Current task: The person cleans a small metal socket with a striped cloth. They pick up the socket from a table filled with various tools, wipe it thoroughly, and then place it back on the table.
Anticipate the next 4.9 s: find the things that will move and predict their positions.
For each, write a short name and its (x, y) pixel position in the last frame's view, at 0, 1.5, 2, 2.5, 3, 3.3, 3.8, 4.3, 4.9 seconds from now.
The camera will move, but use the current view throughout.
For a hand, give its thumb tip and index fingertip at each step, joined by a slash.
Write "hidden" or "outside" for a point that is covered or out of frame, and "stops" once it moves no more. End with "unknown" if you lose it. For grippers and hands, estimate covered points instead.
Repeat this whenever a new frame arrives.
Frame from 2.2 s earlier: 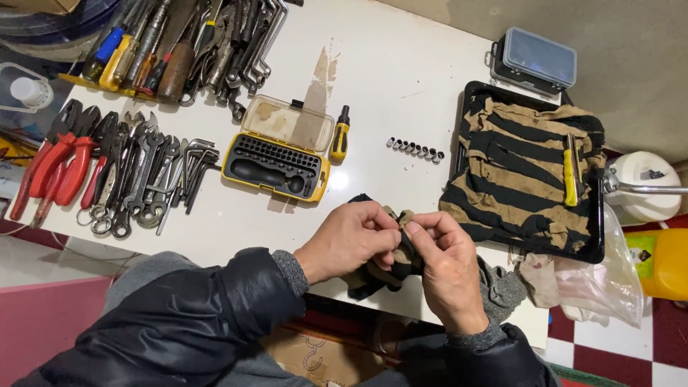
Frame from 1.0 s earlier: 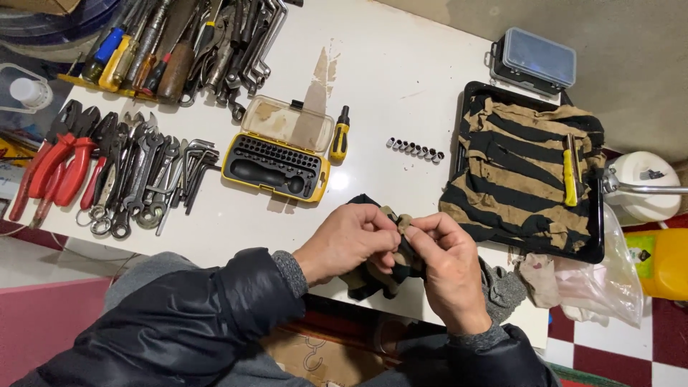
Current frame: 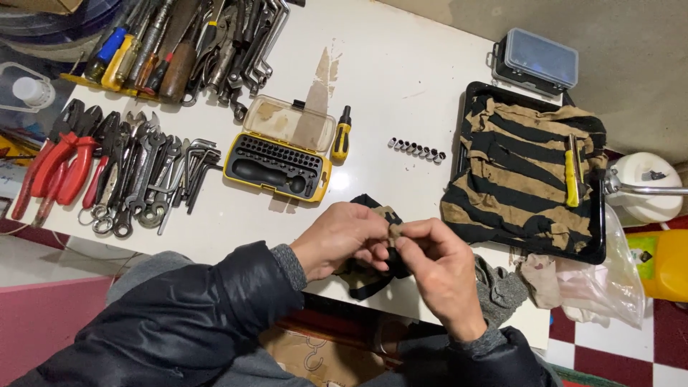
left hand: (387, 233)/(390, 237) (399, 236)/(400, 232) (391, 215)/(393, 221) (396, 223)/(396, 224) (394, 218)/(390, 220) (398, 224)/(398, 222) (394, 225)/(385, 236) (397, 235)/(392, 241) (398, 242)/(394, 246)
right hand: (398, 242)/(395, 235) (411, 235)/(413, 227) (413, 231)/(414, 220) (403, 233)/(401, 224) (406, 233)/(402, 230) (404, 237)/(398, 233) (403, 242)/(396, 240) (403, 243)/(402, 233) (400, 245)/(408, 234)

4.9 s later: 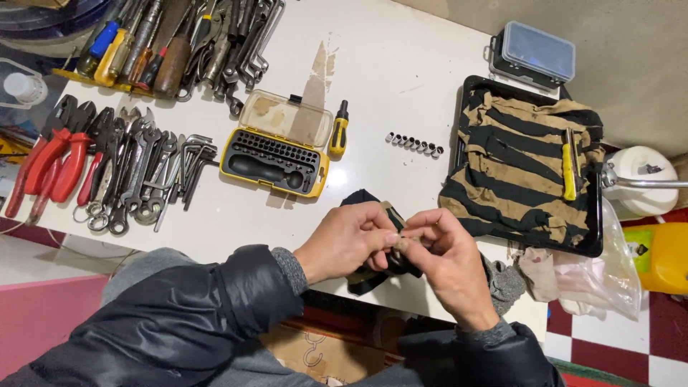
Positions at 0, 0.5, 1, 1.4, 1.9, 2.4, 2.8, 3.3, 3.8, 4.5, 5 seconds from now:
small metal socket: hidden (386, 236) (389, 209) (395, 225) (394, 224) (395, 223) (395, 223) (396, 222) (398, 228) (403, 232) hidden
left hand: (396, 238)/(391, 242) (394, 221)/(378, 239) (387, 204)/(391, 210) (397, 210)/(389, 231) (399, 210)/(393, 237) (385, 202)/(386, 204) (386, 207)/(401, 200) (398, 223)/(392, 219) (397, 225)/(389, 219) (399, 234)/(392, 223) (379, 210)/(388, 208)
right hand: (397, 241)/(406, 229) (397, 244)/(392, 236) (415, 231)/(415, 209) (411, 220)/(415, 208) (409, 223)/(413, 211) (422, 222)/(425, 207) (414, 223)/(414, 208) (412, 221)/(413, 211) (404, 227)/(405, 223) (406, 231)/(406, 225) (406, 228)/(405, 214)

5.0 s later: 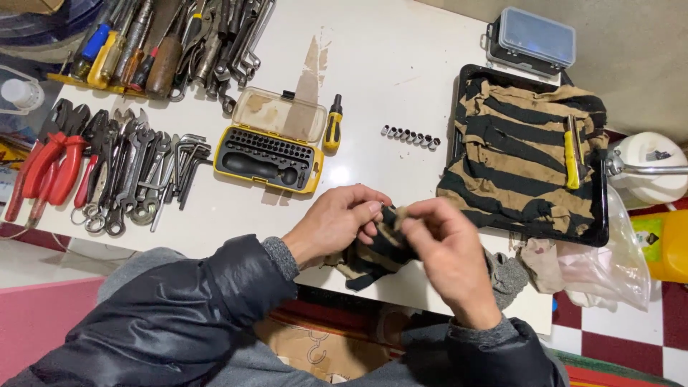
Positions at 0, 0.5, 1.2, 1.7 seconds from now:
small black and tan striped cloth: (378, 245) (368, 230) (377, 232) (375, 229)
left hand: (376, 205)/(385, 203) (371, 174)/(371, 168) (366, 128)/(364, 124) (373, 124)/(372, 126)
right hand: (402, 222)/(401, 208) (372, 253)/(367, 256) (379, 271)/(371, 266) (389, 271)/(368, 264)

